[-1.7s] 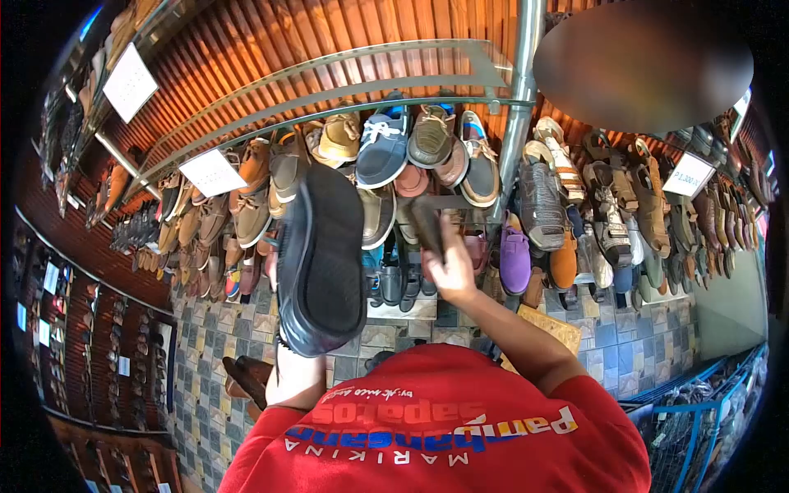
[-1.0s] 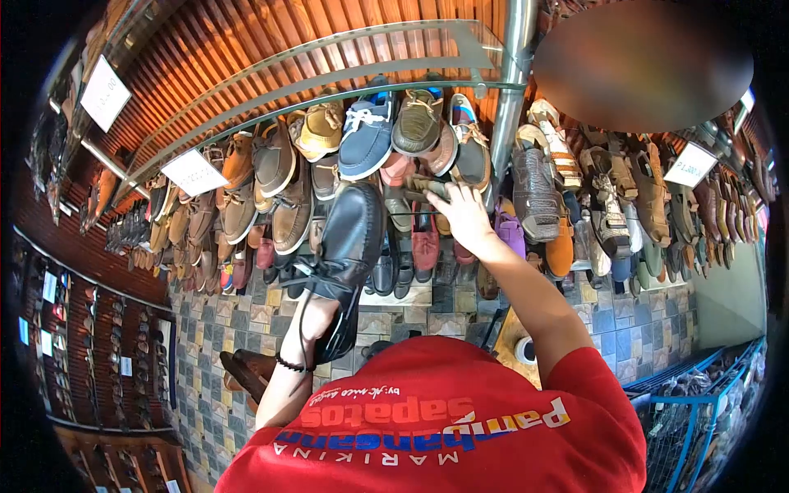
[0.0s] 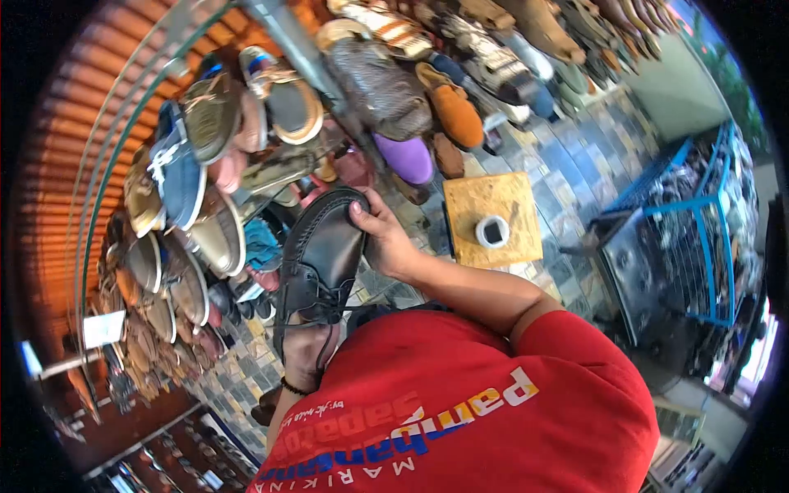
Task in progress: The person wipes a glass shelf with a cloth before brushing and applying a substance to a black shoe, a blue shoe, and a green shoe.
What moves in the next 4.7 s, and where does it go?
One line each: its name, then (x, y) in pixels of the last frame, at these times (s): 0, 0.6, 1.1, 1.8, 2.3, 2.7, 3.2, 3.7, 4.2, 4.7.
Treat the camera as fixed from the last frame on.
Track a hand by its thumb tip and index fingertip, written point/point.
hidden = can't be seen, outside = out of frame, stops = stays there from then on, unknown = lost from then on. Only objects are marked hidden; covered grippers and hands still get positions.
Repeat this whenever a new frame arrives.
black leather boat shoe: (320, 271) (358, 253) (344, 253) (314, 254) (311, 263) (280, 274) (203, 288) (185, 358) (166, 401) (184, 404)
small dark polishing sponge: (492, 232) (492, 229) (492, 228) (490, 227) (490, 236) (496, 228) (214, 213) (154, 386) (165, 438) (138, 435)
left hand: (300, 313)/(306, 276) (301, 263)/(338, 244) (290, 265)/(327, 249) (256, 285)/(296, 252) (253, 296)/(291, 265) (226, 336)/(263, 280) (189, 356)/(201, 273) (196, 413)/(193, 321) (172, 445)/(163, 378) (215, 435)/(199, 381)
right hand: (352, 205)/(341, 192) (491, 235)/(491, 233) (489, 228)/(492, 230) (488, 225)/(494, 224) (477, 235)/(480, 232) (490, 220)/(493, 216) (261, 213)/(226, 172) (187, 306)/(170, 314) (183, 380)/(172, 386) (157, 391)/(148, 395)

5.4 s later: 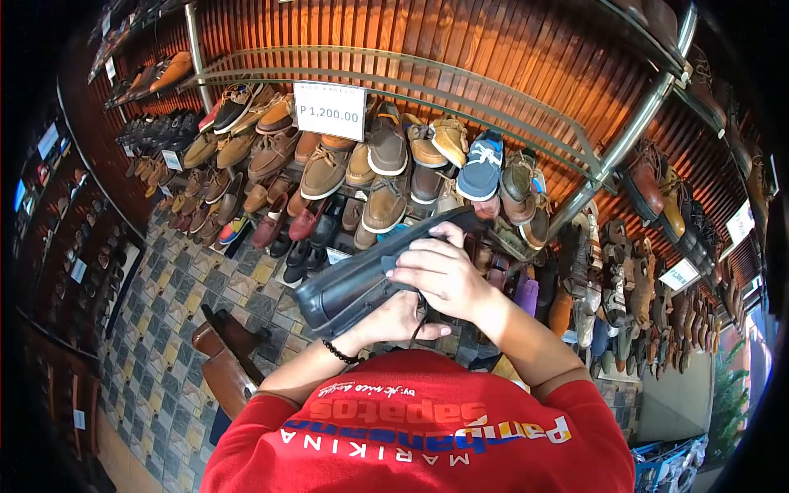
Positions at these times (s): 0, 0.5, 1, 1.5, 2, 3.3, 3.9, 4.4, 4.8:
black leather boat shoe: (370, 274) (412, 281) (450, 253) (480, 252) (463, 250) (417, 234) (397, 243) (386, 243) (403, 227)
small dark polishing sponge: (391, 264) (513, 253) (526, 401) (508, 391) (504, 398) (459, 236) (414, 267) (410, 262) (441, 237)
left hand: (446, 333)/(430, 296) (441, 346)/(422, 323) (454, 303)/(440, 265) (492, 294)/(459, 256) (475, 295)/(441, 258) (355, 226)/(419, 219) (346, 237)/(419, 227) (341, 244)/(406, 228) (316, 236)/(378, 222)
right hand: (430, 256)/(410, 258) (518, 264)/(518, 255) (528, 397)/(530, 402) (505, 386)/(505, 389) (505, 393)/(505, 395) (460, 254)/(458, 234) (431, 289)/(415, 271) (422, 289)/(412, 270) (443, 244)/(448, 223)

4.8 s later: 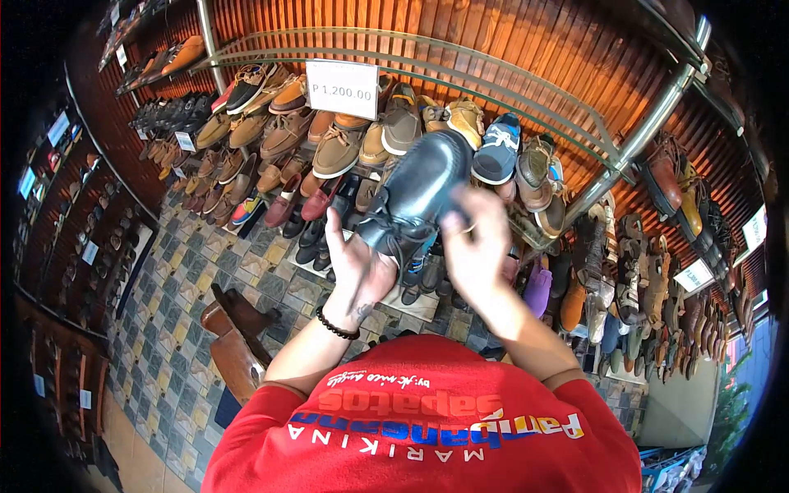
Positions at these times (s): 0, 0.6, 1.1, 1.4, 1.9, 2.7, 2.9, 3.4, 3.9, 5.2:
black leather boat shoe: (413, 203) (412, 219) (424, 227) (411, 224) (379, 251) (380, 239) (398, 207) (379, 211) (384, 212) (342, 186)
small dark polishing sponge: (451, 214) (447, 215) (471, 165) (470, 184) (444, 201) (476, 184) (431, 237) (426, 231) (398, 228) (391, 266)
left hand: (323, 211)/(387, 198) (332, 209)/(404, 205) (339, 222)/(414, 221) (345, 232)/(405, 222) (430, 314)/(422, 257) (412, 298)/(409, 262) (357, 228)/(402, 205) (368, 280)/(379, 263) (393, 266)/(391, 232) (380, 240)/(368, 204)
right hand: (454, 223)/(459, 200) (443, 216)/(444, 207) (477, 179)/(477, 158) (470, 199)/(465, 181) (458, 210)/(442, 201) (479, 196)/(477, 181) (429, 238)/(436, 221) (432, 226)/(428, 215) (413, 238)/(407, 223) (403, 261)/(396, 247)

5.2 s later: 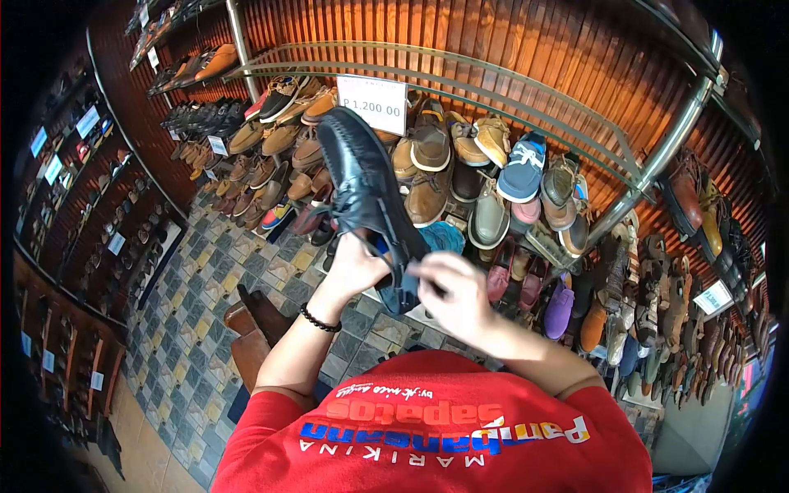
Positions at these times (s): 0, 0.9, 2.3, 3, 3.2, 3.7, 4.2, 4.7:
black leather boat shoe: (370, 200) (345, 196) (357, 229) (370, 216) (366, 226) (372, 234) (401, 265) (407, 261)
small dark polishing sponge: (412, 279) (419, 234) (381, 256) (376, 244) (402, 259) (399, 231) (393, 213) (416, 244)
left hand: (403, 253)/(394, 218) (392, 230)/(379, 209) (370, 223)/(373, 212) (362, 211)/(374, 207) (346, 210)/(368, 203) (357, 219)/(384, 213) (393, 243)/(415, 237) (423, 307)/(427, 274)
right hand: (424, 274)/(417, 260) (429, 253)/(429, 236) (397, 273)/(390, 258) (395, 262)/(387, 244) (408, 270)/(404, 256) (407, 242)/(406, 229) (410, 233)/(406, 222) (427, 248)/(421, 240)

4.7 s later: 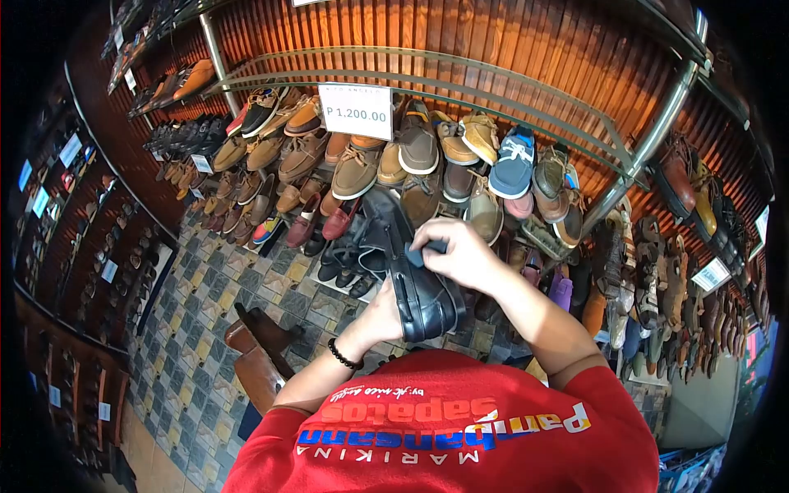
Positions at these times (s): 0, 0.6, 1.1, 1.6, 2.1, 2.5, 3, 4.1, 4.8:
black leather boat shoe: (407, 271) (374, 239) (382, 232) (424, 197) (572, 153) (609, 156) (588, 150) (598, 137) (620, 134)
small dark polishing sponge: (415, 254) (475, 220) (465, 253) (535, 228) (592, 258) (622, 212) (620, 231) (619, 250) (582, 362)
left hand: (428, 316)/(429, 283) (372, 226)/(392, 214) (331, 212)/(363, 202) (376, 147)/(421, 139) (603, 108)/(620, 130) (644, 71)/(626, 99) (636, 66)/(616, 85) (632, 61)/(630, 73) (588, 220)/(588, 199)
right hand: (428, 257)/(420, 250) (485, 235)/(481, 213) (461, 259)/(463, 247) (541, 237)/(540, 223) (599, 227)/(597, 218) (628, 201)/(623, 195) (628, 230)/(616, 224) (629, 250)/(616, 244) (582, 360)/(581, 362)

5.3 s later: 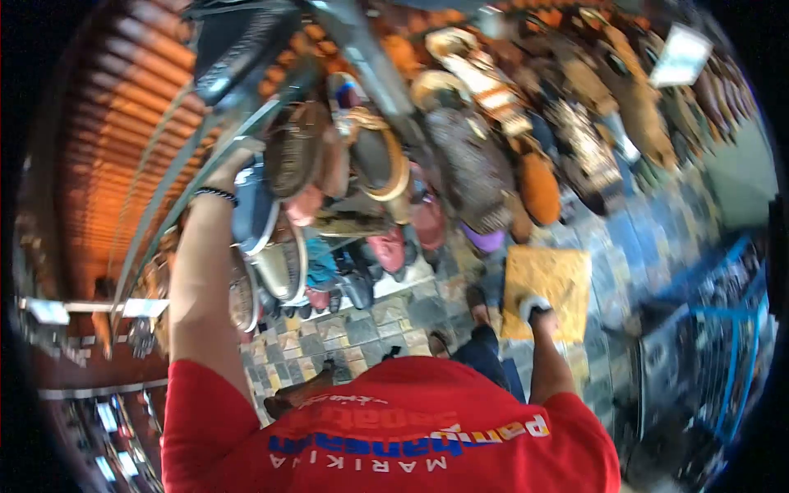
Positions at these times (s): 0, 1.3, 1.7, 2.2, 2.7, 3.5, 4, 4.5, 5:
wooden shoe brush: (349, 224) (349, 224) (338, 222) (319, 259) (203, 374) (191, 377) (214, 408) (235, 427) (192, 400)
blue boat shoe with white laces: (253, 203) (268, 310) (220, 386) (230, 401) (231, 416) (206, 408) (202, 395) (208, 396) (215, 410)
left hand: (273, 116)/(262, 98) (215, 289)/(211, 312) (165, 408)/(172, 398) (208, 430)/(212, 415) (230, 432)/(223, 417) (203, 457)/(198, 434) (196, 458)/(190, 422) (202, 456)/(202, 424) (213, 459)/(207, 429)
right hand: (534, 308)/(542, 310) (497, 292)/(501, 279) (359, 252)/(327, 227) (314, 289)/(309, 268) (208, 409)/(190, 379) (196, 393)/(168, 383) (213, 411)/(180, 408) (230, 425)/(196, 423) (207, 421)/(173, 415)

